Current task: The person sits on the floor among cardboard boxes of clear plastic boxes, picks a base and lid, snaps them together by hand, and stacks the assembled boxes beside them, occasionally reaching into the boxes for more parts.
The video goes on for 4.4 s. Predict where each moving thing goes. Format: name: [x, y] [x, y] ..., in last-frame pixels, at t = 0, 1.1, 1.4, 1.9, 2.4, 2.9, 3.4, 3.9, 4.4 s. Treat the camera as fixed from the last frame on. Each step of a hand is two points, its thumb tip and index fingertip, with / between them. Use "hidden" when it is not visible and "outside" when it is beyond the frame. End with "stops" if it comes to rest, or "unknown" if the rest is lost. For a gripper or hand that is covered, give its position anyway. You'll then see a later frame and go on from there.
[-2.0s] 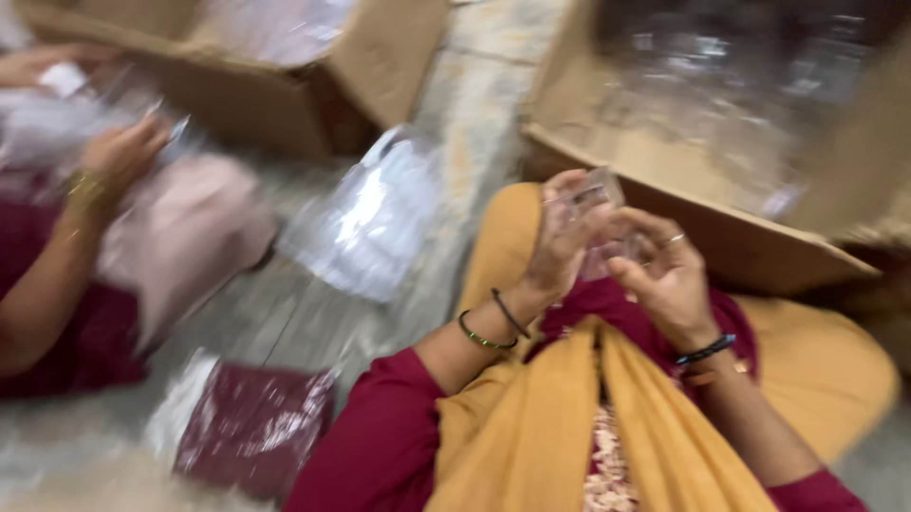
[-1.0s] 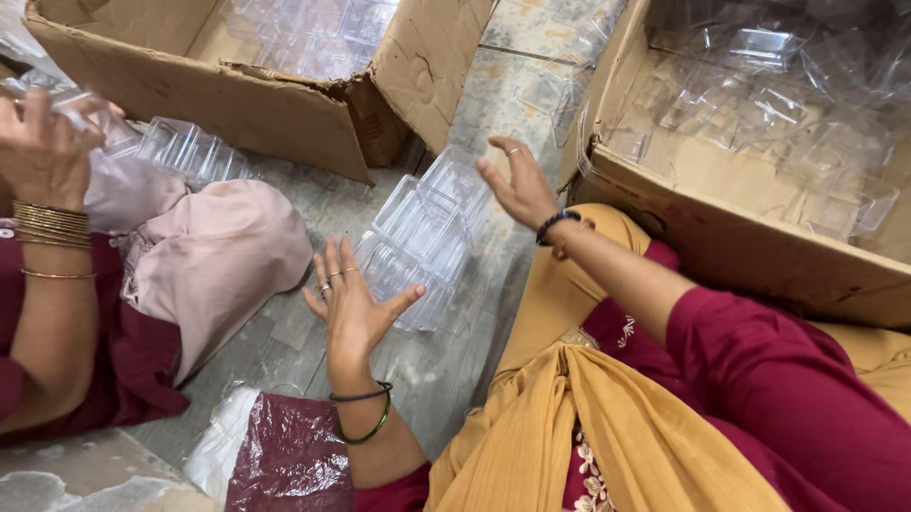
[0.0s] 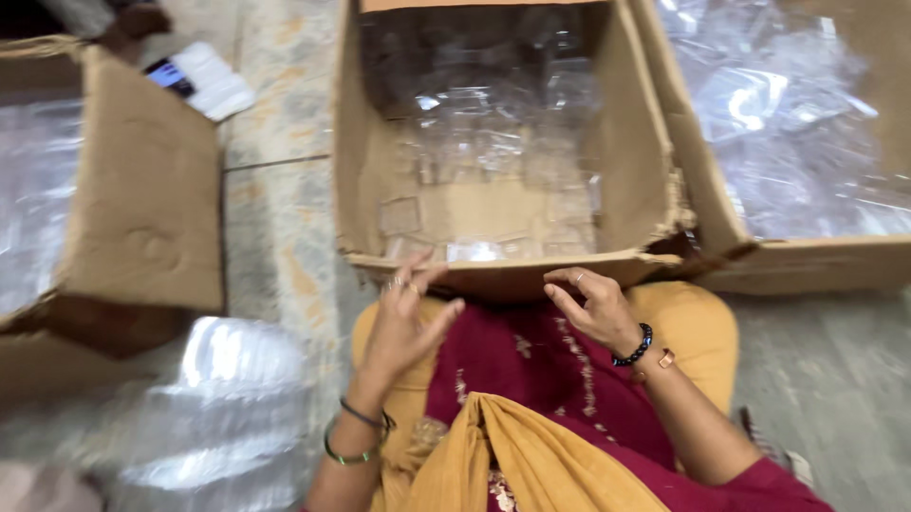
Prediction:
clear plastic box base: hidden [516, 153] [548, 147] [522, 152] [524, 150] [498, 182] [494, 180] [490, 178] [492, 141]
bunch of clear plastic lids: hidden hidden hidden hidden hidden [691, 107] [701, 101] [687, 100] [782, 104]
left hand: [460, 306]/[444, 266] [516, 176]/[502, 122] [552, 129]/[544, 103] [518, 121]/[515, 128] [517, 114]/[519, 124] [482, 130]/[498, 144] [489, 143]/[499, 158] [485, 129]/[490, 145] [498, 106]/[488, 117]
right hand: [551, 290]/[552, 276] [526, 154]/[519, 149] [579, 163]/[581, 161] [724, 147]/[759, 164] [684, 162]/[707, 156] [688, 106]/[769, 68] [677, 102]/[713, 77] [676, 108]/[712, 80] [774, 112]/[809, 70]

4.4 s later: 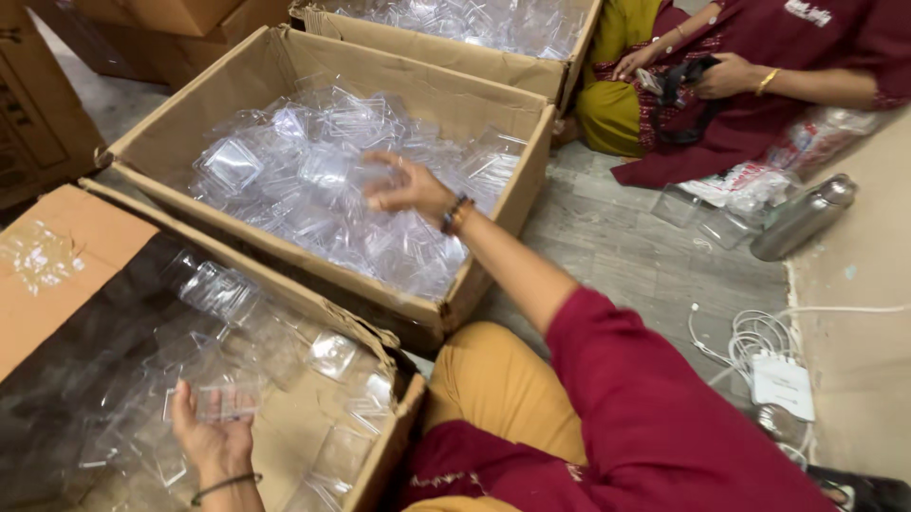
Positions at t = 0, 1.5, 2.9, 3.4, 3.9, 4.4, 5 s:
clear plastic box base: [216, 402] outside outside outside outside outside outside
bunch of clear plastic lids: [373, 185] [429, 497] [441, 480] stops
left hand: [180, 386]/[190, 385] outside outside outside outside outside outside
right hand: [372, 204]/[361, 156] outside outside outside outside outside outside

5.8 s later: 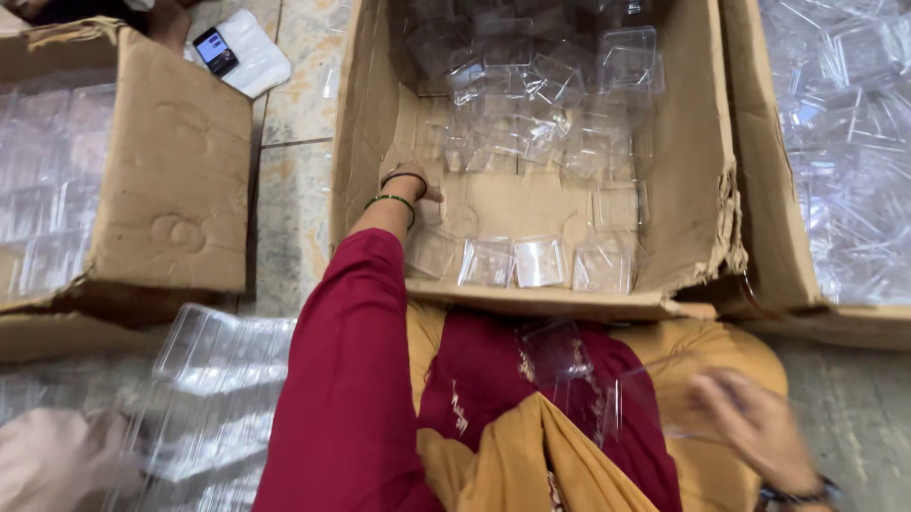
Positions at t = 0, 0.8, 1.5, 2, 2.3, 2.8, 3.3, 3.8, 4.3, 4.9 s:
clear plastic box base: [424, 213] [521, 244] [474, 347] [477, 446] [482, 490] outside [445, 462] [440, 441] [406, 474] [378, 493]
clear plastic lid: [666, 402] [620, 332] [562, 498] outside outside outside [458, 507] [462, 479] [442, 508] [393, 507]
left hand: [448, 202]/[417, 170] [492, 240]/[508, 201] [450, 356]/[477, 317] [497, 445]/[477, 332] [493, 479]/[473, 369] outside/[493, 414] [460, 432]/[439, 338] [417, 372]/[441, 347] [388, 401]/[391, 376] [381, 460]/[366, 364]
right hand: [704, 388]/[694, 379] [593, 345]/[646, 287] [527, 428]/[590, 351] [526, 477]/[551, 402] [519, 487]/[546, 417] outside/[544, 454] [513, 475]/[518, 380] [478, 449]/[501, 393] [441, 493]/[450, 411] [438, 506]/[421, 419]

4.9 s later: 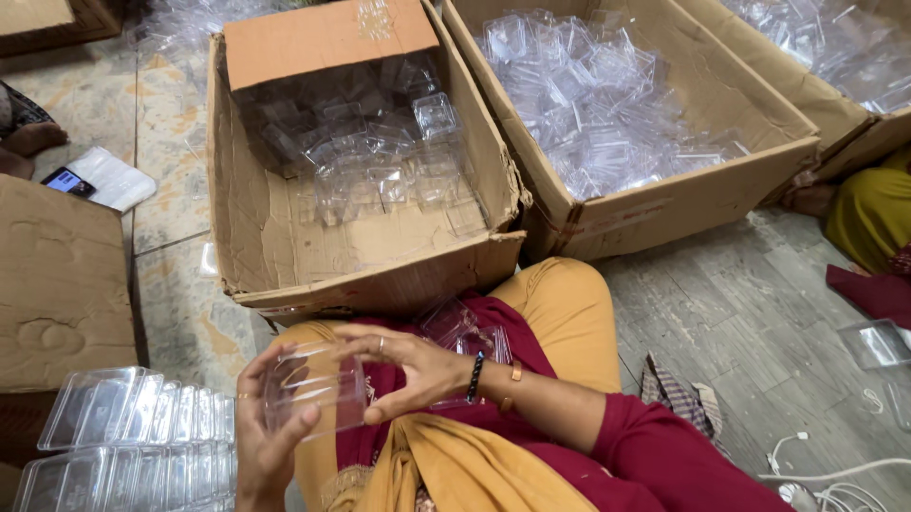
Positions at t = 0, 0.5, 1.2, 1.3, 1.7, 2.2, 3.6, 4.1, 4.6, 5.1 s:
clear plastic box base: [310, 391] [274, 435] outside stops
clear plastic lid: [323, 387] [287, 430] outside stops
clear plastic box base: hidden hidden hidden hidden hidden hidden [339, 300] [366, 237] [375, 308] [359, 350]
clear plastic lid: hidden hidden hidden hidden hidden [477, 357] [518, 361] [490, 352] [404, 310] [396, 339]
left hand: [314, 406]/[283, 344] [280, 458]/[237, 385] outside outside outside outside/[47, 500] [328, 279]/[327, 277] [330, 240]/[327, 234] [370, 320]/[359, 288] [405, 379]/[363, 304]
right hand: [373, 420]/[340, 357] [331, 456]/[299, 398] [179, 432]/[159, 377] [151, 498]/[126, 439] outside/[145, 491] [488, 361]/[484, 320] [542, 390]/[524, 344] [513, 398]/[505, 330] [410, 362]/[418, 283] [416, 386]/[418, 304]

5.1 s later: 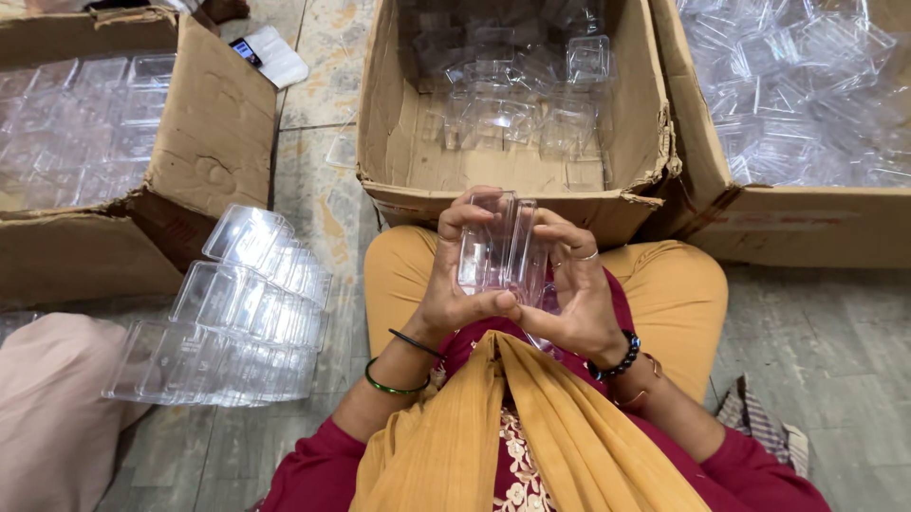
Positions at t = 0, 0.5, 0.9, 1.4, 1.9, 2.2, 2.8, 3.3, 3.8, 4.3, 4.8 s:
clear plastic box base: [487, 247] [489, 257] [488, 276] [489, 279] [476, 262] [467, 256] [195, 267] [191, 277] stops
clear plastic lid: [524, 250] [505, 260] [518, 272] [519, 278] [493, 261] [480, 254] [183, 261] [183, 274] stops
left hand: [506, 299]/[485, 214] [494, 262]/[479, 207] [488, 274]/[493, 213] [508, 317]/[491, 218] [488, 271]/[469, 206] [475, 255]/[453, 211] [268, 355]/[148, 320] [282, 329]/[184, 293] [246, 316]/[194, 281] [386, 279]/[382, 258] [496, 153]/[497, 136]
right hand: [510, 312]/[540, 231] [505, 316]/[517, 226] [523, 326]/[519, 250] [522, 329]/[525, 262] [513, 313]/[509, 242] [506, 308]/[501, 246] [249, 301]/[225, 248] [286, 192]/[287, 180] [301, 196]/[295, 188] [543, 328]/[558, 290] [643, 294]/[639, 259]

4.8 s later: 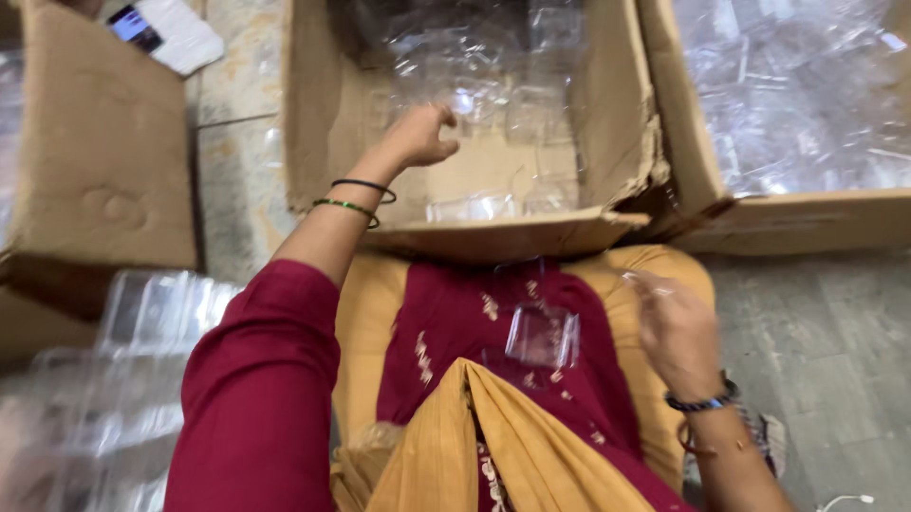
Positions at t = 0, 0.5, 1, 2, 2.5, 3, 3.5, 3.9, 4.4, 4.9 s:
clear plastic box base: hidden [558, 174] [562, 97] [448, 341] [437, 376] [401, 343] [212, 263] [120, 297] stops
clear plastic lid: [542, 337] [542, 337] [542, 337] [486, 302] [477, 335] [424, 321] [215, 251] [111, 293] stops
clear plastic lid: hidden hidden hidden hidden hidden hidden [520, 362] [529, 350] [538, 337] [545, 328]
left hand: [459, 147]/[458, 125] [564, 183]/[567, 160] [558, 134]/[551, 79] [470, 373]/[443, 259] [472, 403]/[437, 292] [421, 333]/[378, 260] [263, 305]/[149, 311] [209, 356]/[130, 345] [189, 368]/[105, 361] [422, 317]/[410, 297]
right hand: [631, 310]/[626, 274] [607, 336]/[641, 299] [594, 334]/[626, 296] [478, 373]/[501, 273] [475, 402]/[484, 319] [460, 372]/[447, 292] [280, 288]/[250, 228] [204, 296]/[170, 230] [226, 253]/[226, 207] [551, 323]/[570, 290]

